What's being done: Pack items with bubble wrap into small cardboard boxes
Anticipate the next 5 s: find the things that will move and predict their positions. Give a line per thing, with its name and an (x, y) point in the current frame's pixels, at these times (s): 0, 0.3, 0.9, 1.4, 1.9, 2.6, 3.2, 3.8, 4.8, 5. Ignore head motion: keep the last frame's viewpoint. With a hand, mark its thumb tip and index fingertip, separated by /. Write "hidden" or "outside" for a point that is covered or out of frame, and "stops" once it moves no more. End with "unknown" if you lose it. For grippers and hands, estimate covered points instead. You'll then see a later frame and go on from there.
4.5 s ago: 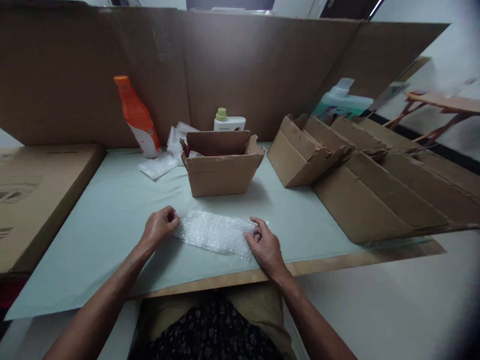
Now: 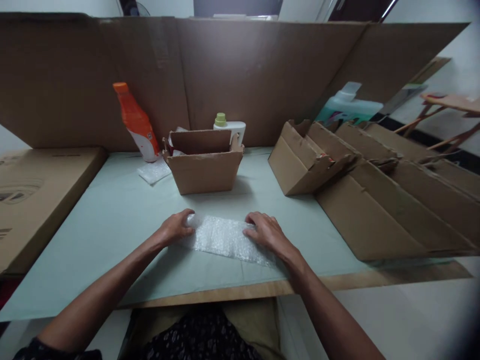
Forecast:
bubble wrap strip: (221, 237) (227, 244) (215, 245) (215, 252) (210, 243) (206, 227) (208, 230) (207, 231) (202, 244) (213, 243)
left hand: (190, 229)/(193, 214) (195, 212)/(201, 210) (205, 251)/(217, 236) (200, 257)/(212, 241) (191, 301)/(207, 280) (197, 250)/(198, 235) (196, 246)/(200, 237) (196, 241)/(193, 225) (206, 256)/(210, 244) (208, 258)/(210, 230)
right hand: (248, 230)/(246, 225) (242, 240)/(246, 242) (226, 253)/(219, 246) (210, 210)/(206, 199) (232, 293)/(214, 275) (221, 269)/(213, 255) (214, 259)/(211, 245) (213, 251)/(209, 242) (203, 245)/(200, 231) (206, 255)/(203, 239)

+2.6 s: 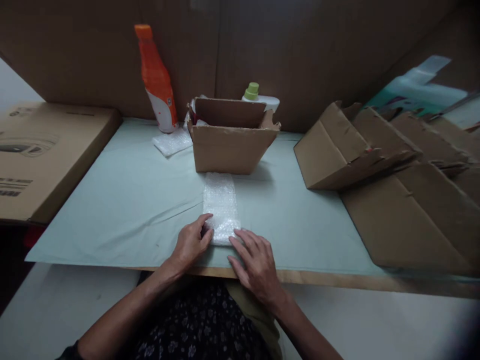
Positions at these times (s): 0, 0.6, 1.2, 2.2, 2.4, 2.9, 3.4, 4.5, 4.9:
bubble wrap strip: (221, 209) (222, 213) (222, 214) (217, 225) (229, 226) (261, 196) (256, 80) (211, 195) (211, 195)
small cardboard box with white and red packet: (230, 139) (230, 139) (230, 139) (230, 139) (230, 139) (230, 139) (233, 141) (235, 147) (210, 167)
left hand: (209, 230)/(211, 215) (209, 227)/(214, 218) (211, 221)/(208, 206) (222, 238)/(226, 226) (223, 240)/(227, 213) (221, 154)/(221, 117) (214, 153)/(224, 153) (218, 154)/(208, 145) (183, 191)/(174, 182)
right hand: (234, 252)/(227, 238) (227, 241)/(225, 227) (227, 234)/(223, 225) (221, 227)/(217, 213) (223, 237)/(221, 221) (263, 194)/(259, 192) (269, 107)/(258, 102) (253, 159)/(256, 155) (240, 191)/(245, 175)

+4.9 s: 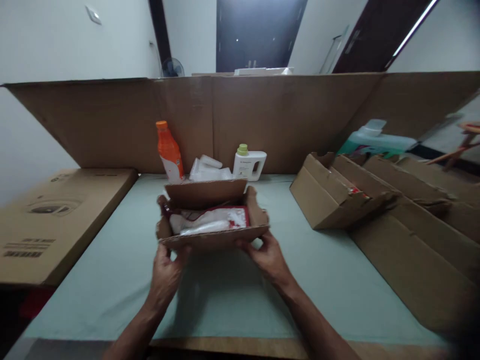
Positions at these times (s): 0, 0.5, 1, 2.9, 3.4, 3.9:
small cardboard box with white and red packet: (212, 220) (220, 242) (231, 235) (69, 166) stops
small cardboard box with red snack bag: (334, 193) (334, 193) (334, 193) (334, 193) (334, 193) (318, 200)
left hand: (188, 246)/(180, 235) (191, 283)/(173, 249) (199, 276)/(177, 225) (120, 206)/(108, 197) unknown
right hand: (241, 244)/(245, 226) (247, 253)/(251, 234) (243, 252)/(251, 239) (131, 242)/(125, 238) (251, 249)/(247, 244) (321, 208)/(318, 209)

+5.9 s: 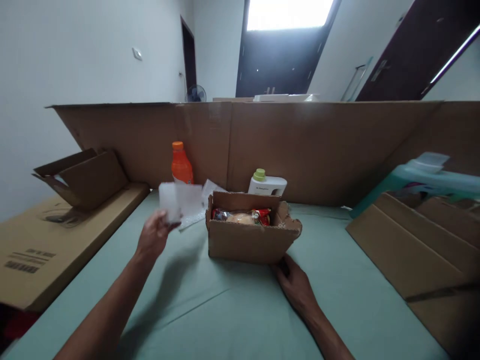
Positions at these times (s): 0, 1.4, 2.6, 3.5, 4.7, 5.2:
bubble wrap strip: (181, 201) (272, 355) (242, 329) (247, 344) (236, 352) (229, 351)
left hand: (169, 207)/(174, 209) (188, 329)/(185, 328) (217, 252)/(209, 222) (177, 315)/(177, 311) outside/(214, 329) outside
right hand: (273, 262)/(271, 250) outside/(354, 349) (277, 259)/(283, 245) (315, 349)/(316, 352) outside outside

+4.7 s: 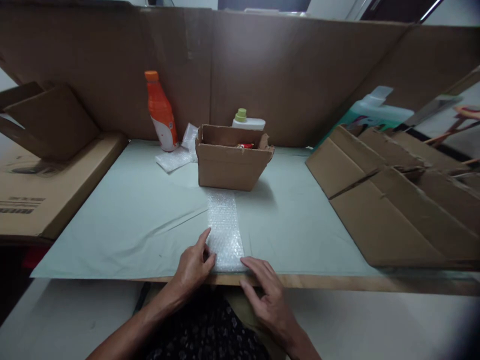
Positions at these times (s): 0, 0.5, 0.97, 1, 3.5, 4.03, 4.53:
small cardboard box with red snack bag: (233, 160) (233, 160) (233, 160) (233, 160) (235, 165) (234, 159) (243, 172)
bubble wrap strip: (225, 232) (220, 232) (222, 235) (221, 235) (283, 150) (251, 162) (251, 162)
left hand: (211, 254)/(209, 229) (209, 263)/(216, 245) (211, 260)/(217, 243) (211, 258)/(217, 241) (211, 179)/(222, 179) (210, 179)/(218, 164) (215, 187)/(206, 172)
right hand: (244, 276)/(239, 257) (235, 261)/(227, 255) (231, 259)/(225, 252) (231, 259)/(225, 251) (284, 154)/(283, 154) (262, 161)/(258, 160) (251, 192)/(255, 195)

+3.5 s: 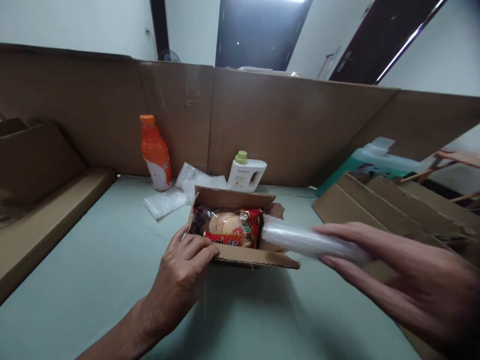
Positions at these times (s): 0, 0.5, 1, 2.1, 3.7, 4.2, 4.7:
small cardboard box with red snack bag: (236, 232) (235, 227) (244, 228) (200, 262) (204, 264) (172, 234) (125, 205)
bubble wrap strip: (311, 242) (259, 234) (259, 234) (259, 234) (259, 234) (259, 234) hidden
left hand: (204, 253)/(219, 254) (202, 254)/(214, 239) (209, 252)/(199, 225) (162, 256)/(163, 236) (148, 342)/(122, 282) unknown
right hand: (311, 243)/(302, 229) (272, 227)/(265, 222) (255, 256)/(260, 257) (244, 355)/(236, 325) (224, 285)/(234, 260) (181, 255)/(195, 233) (114, 214)/(126, 185)

